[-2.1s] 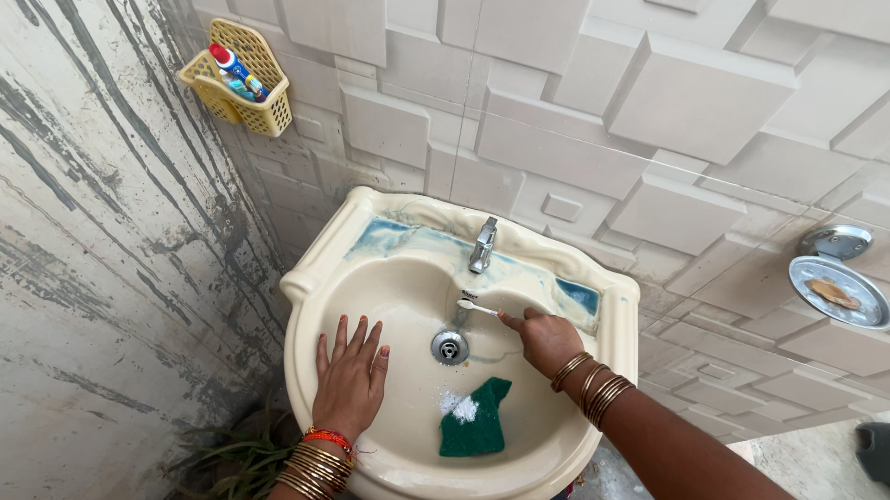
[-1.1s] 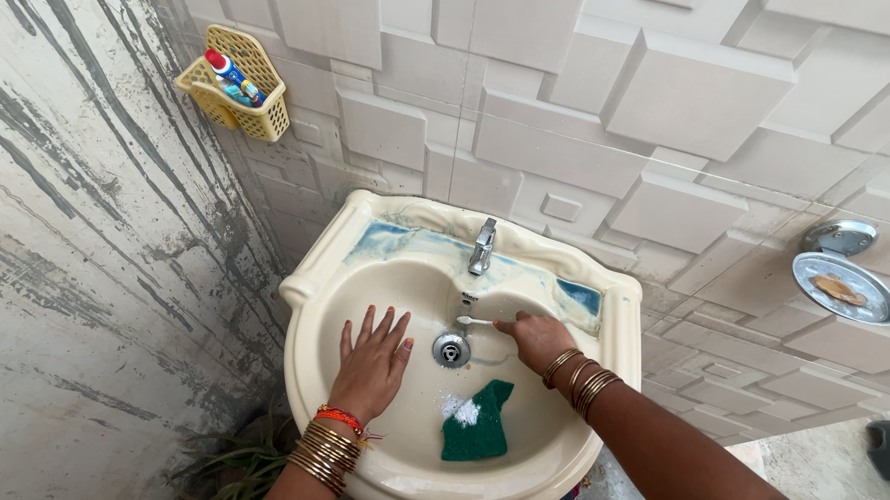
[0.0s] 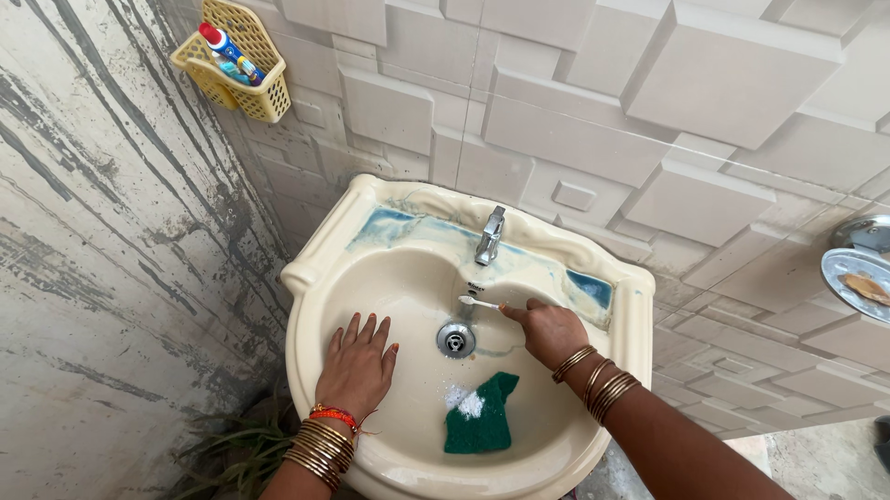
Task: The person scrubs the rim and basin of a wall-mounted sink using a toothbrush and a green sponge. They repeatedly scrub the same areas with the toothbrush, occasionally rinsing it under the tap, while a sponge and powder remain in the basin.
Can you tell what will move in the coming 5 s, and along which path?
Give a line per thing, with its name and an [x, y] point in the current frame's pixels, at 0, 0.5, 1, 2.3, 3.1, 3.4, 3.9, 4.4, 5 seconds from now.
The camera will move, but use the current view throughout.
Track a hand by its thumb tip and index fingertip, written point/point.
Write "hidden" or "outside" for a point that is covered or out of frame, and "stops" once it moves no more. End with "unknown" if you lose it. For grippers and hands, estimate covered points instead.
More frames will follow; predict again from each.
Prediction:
white and purple toothbrush: [489, 306] [491, 313] [482, 320] [473, 326] [612, 311] [616, 328] [624, 337] [613, 333] [627, 327]
left hand: [392, 348]/[383, 321] [393, 350]/[383, 324] [392, 350]/[382, 327] [395, 349]/[395, 324] [484, 326]/[494, 296] [492, 330]/[503, 299] [503, 331]/[513, 301] [524, 317]/[535, 286] [515, 269]/[519, 241]
right hand: [533, 330]/[502, 308] [533, 332]/[502, 315] [518, 331]/[489, 316] [522, 350]/[491, 329] [614, 332]/[611, 320] [621, 355]/[616, 337] [631, 378]/[624, 359] [629, 371]/[623, 350] [632, 368]/[626, 343]

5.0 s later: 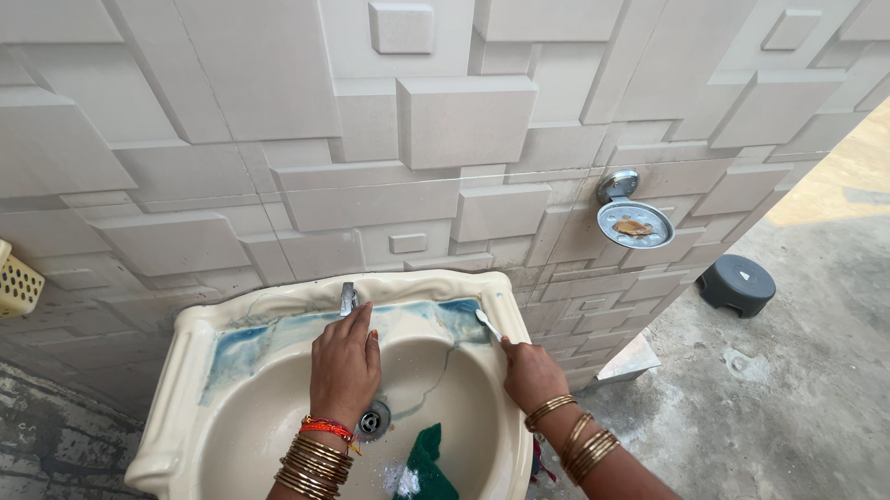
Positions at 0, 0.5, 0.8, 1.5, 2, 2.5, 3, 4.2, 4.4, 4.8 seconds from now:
white and purple toothbrush: [494, 331] [467, 325] [452, 324] [459, 297] [462, 304] [466, 329] [451, 328] [454, 332] [469, 346] [504, 330]
left hand: [375, 335]/[369, 306] [362, 328]/[353, 302] [354, 327]/[346, 304] [349, 329]/[347, 303] [349, 331]/[347, 305] [349, 333]/[345, 297] stops
right hand: [511, 364]/[500, 344] [477, 346]/[469, 333] [475, 347]/[461, 328] [488, 299]/[475, 296] [479, 304]/[471, 300] [486, 336]/[475, 328] [472, 341]/[468, 337] [478, 346]/[471, 339] [486, 354]/[481, 350] [526, 340]/[513, 336]

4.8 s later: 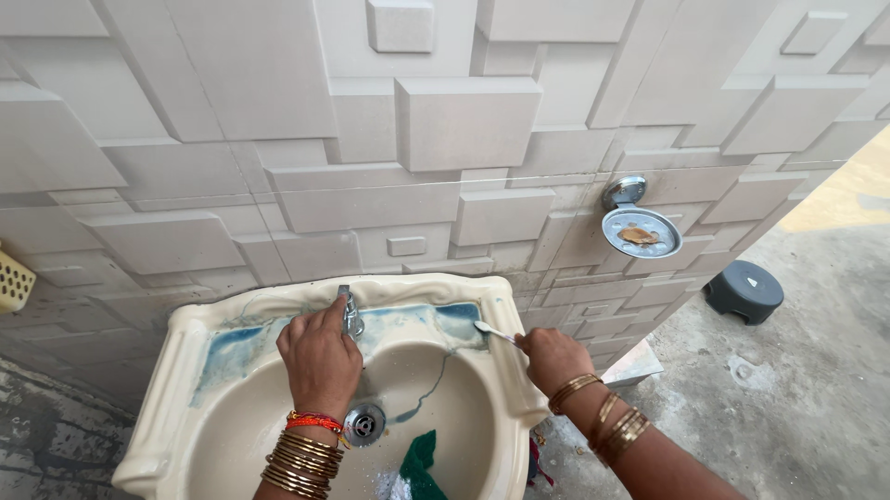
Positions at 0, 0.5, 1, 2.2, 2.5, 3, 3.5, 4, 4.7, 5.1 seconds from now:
white and purple toothbrush: [503, 336] [496, 313] [470, 317] [395, 330] [386, 334] [387, 365] [304, 374] [211, 367] [192, 368] [182, 402]
left hand: [344, 332]/[342, 296] [346, 333]/[342, 294] [345, 336]/[343, 297] [279, 374]/[274, 329] [246, 399]/[239, 354] [254, 404]/[253, 380] [310, 391]/[321, 395] [205, 392]/[213, 399] [176, 405]/[170, 384] [159, 462]/[161, 412]
right hand: [525, 346]/[512, 342] [525, 332]/[511, 327] [493, 328]/[480, 320] [407, 348]/[403, 338] [404, 348]/[399, 337] [404, 379]/[398, 364] [321, 387]/[326, 386] [302, 407]/[293, 398] [345, 428]/[337, 431] [371, 425]/[363, 428]

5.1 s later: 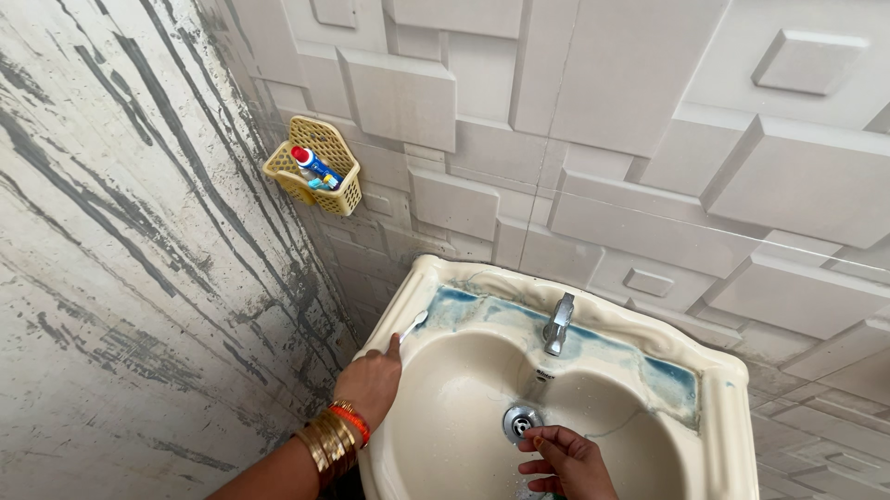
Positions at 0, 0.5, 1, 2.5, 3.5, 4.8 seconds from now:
white and purple toothbrush: [407, 332] [418, 323] [415, 334] [447, 322] [455, 314] [480, 330]
left hand: [379, 369]/[392, 332] [397, 359]/[400, 325] [400, 373]/[400, 338] [439, 349]/[437, 324] [446, 342]/[444, 322] [474, 336]/[485, 340]
right hand: [538, 438]/[527, 435] [564, 444]/[553, 441] [600, 471]/[600, 462] [568, 332]/[565, 301] [596, 381]/[594, 334] [493, 340]/[483, 359]

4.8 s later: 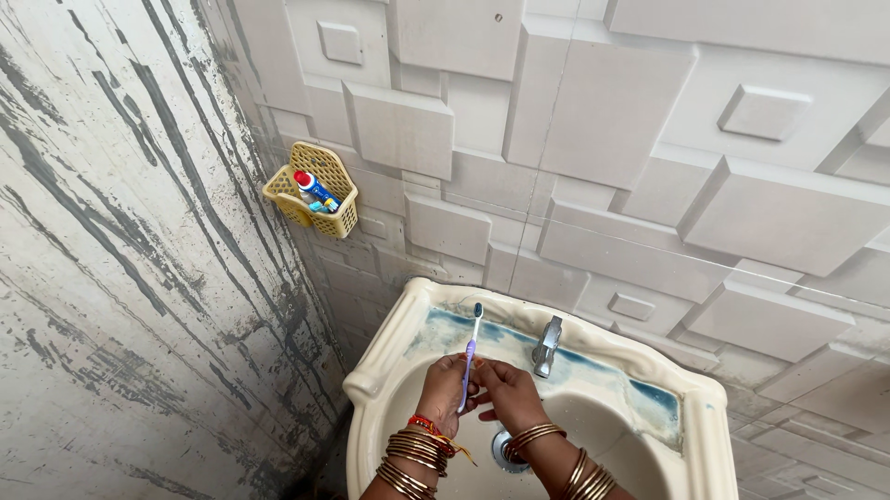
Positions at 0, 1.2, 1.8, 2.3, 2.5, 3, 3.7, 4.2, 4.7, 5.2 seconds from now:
white and purple toothbrush: [470, 353] [454, 290] [466, 302] [459, 297] [461, 300] [459, 298] [454, 298] [449, 300] [451, 301] [436, 325]
left hand: [464, 359]/[474, 363] [392, 305]/[407, 299] stops
right hand: [482, 363]/[472, 382] [482, 290]/[468, 290] [493, 305]/[494, 302] [494, 303]/[487, 298] [495, 307]/[489, 301] [498, 312]/[486, 300] [502, 319]/[484, 303] [500, 322]/[481, 306] [473, 325]/[459, 313] [457, 369]/[449, 341]

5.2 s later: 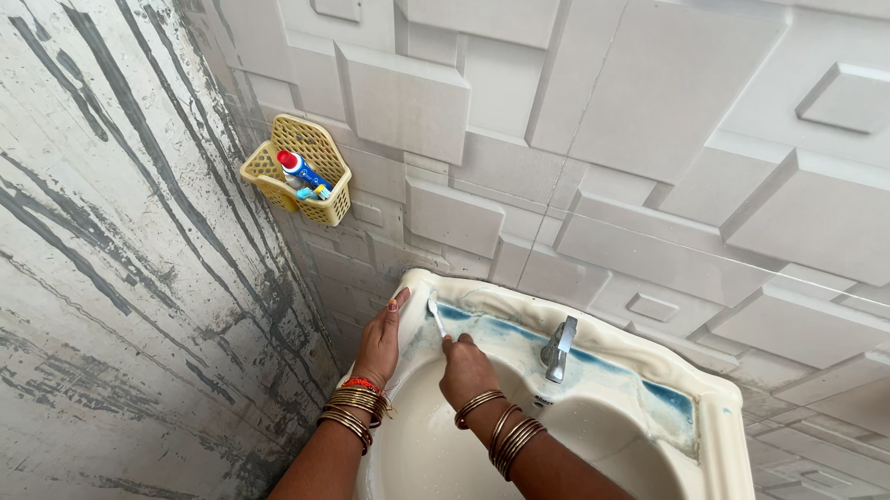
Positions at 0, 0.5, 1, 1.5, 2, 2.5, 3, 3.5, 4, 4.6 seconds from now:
white and purple toothbrush: [441, 326] [458, 323] [440, 347] [453, 357] [446, 349] [480, 357] [473, 348] [492, 341] [513, 354] [471, 325]
right hand: [465, 375]/[456, 344] [476, 371]/[461, 341] [461, 376]/[450, 362] [473, 378]/[461, 366] [481, 380]/[468, 364] [510, 398]/[492, 366] [504, 394]/[491, 363] [520, 388]/[509, 355] [522, 400]/[514, 363] [496, 355]/[489, 336]

